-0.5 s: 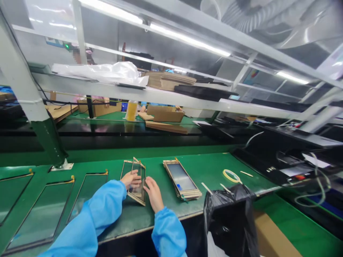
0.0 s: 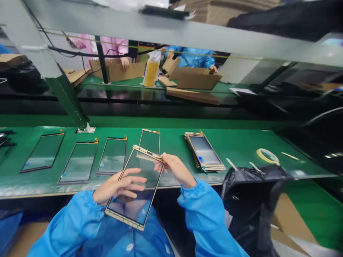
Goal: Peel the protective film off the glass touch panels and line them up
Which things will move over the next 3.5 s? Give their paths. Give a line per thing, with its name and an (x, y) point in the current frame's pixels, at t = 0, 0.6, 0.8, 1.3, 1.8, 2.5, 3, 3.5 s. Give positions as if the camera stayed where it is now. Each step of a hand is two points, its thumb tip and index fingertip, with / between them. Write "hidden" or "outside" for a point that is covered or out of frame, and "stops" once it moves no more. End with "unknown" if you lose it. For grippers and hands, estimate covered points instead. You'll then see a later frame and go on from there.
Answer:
glass touch panel: (135, 187) (116, 213) (119, 226) (131, 176) (133, 152) (129, 157) (126, 159) (126, 163)
left hand: (134, 180)/(140, 172) (124, 202)/(129, 196) (126, 208)/(131, 203) (130, 165)/(135, 159) (128, 152)/(129, 141) (128, 170)/(129, 153) (124, 162)/(129, 151) (121, 164)/(123, 153)
right hand: (161, 153)/(156, 165) (143, 169)/(136, 169) (145, 174)/(148, 179) (197, 193)/(189, 187) (231, 229)/(230, 236) (151, 176)/(151, 182) (139, 176)/(138, 185) (200, 157)/(193, 158)

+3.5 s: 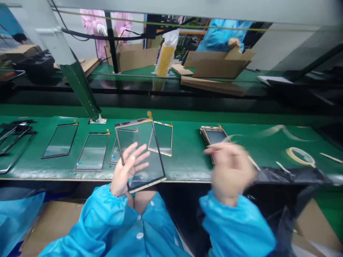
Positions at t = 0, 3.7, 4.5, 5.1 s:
left hand: (136, 156)/(137, 145) (110, 163)/(106, 153) (106, 157)/(102, 149) (131, 161)/(125, 151)

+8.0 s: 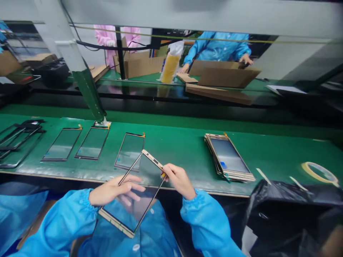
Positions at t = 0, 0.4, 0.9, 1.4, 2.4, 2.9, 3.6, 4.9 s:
glass touch panel: (133, 193) (122, 218) (142, 178) (150, 152) (136, 149) (150, 175) (127, 182) (161, 163)
left hand: (134, 184)/(140, 181) (128, 200)/(134, 198) (143, 166)/(147, 160) (147, 150)/(147, 140) (132, 165)/(131, 148) (136, 163)/(148, 161) (123, 173)/(123, 166) (154, 158)/(151, 148)
right hand: (162, 163)/(160, 173) (151, 171)/(153, 176) (200, 194)/(190, 188) unknown

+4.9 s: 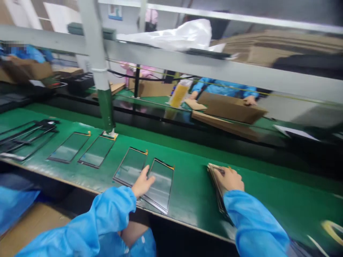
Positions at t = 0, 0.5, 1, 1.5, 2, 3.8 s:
glass touch panel: (131, 166) (122, 165) (122, 162) stops
glass touch panel: (159, 185) (158, 187) (157, 185) (154, 169) stops
glass touch panel with blue tab: hidden hidden (234, 184) (169, 202) (135, 220) (150, 172)
left hand: (153, 177)/(151, 167) (135, 175)/(139, 166) (171, 217)/(170, 194) (174, 204)/(176, 184) (140, 209)/(150, 200) (146, 167)/(150, 157)
right hand: (215, 170)/(220, 169) (211, 162)/(212, 166) (232, 154)/(237, 163) (172, 155)/(172, 165) (153, 179)/(146, 175) outside

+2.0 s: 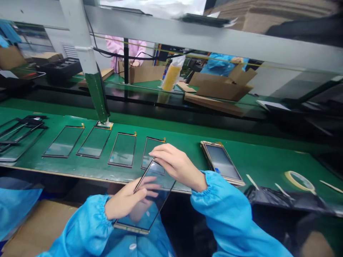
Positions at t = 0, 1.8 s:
glass touch panel with blue tab: (146, 196) (153, 154)
left hand: (149, 187)/(156, 178) (148, 150)/(151, 141)
right hand: (158, 159)/(151, 156) (237, 235)/(233, 240)

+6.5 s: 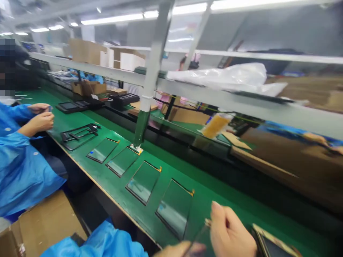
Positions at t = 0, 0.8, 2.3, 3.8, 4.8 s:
glass touch panel with blue tab: (199, 244) (148, 236) (170, 192) (163, 194) (148, 180)
left hand: (187, 253)/(193, 237) (148, 217)/(153, 217) (166, 188)/(169, 179) (159, 193)/(162, 183) (153, 209)/(159, 193)
right hand: (218, 210)/(218, 228) (191, 225)/(186, 243) outside unknown

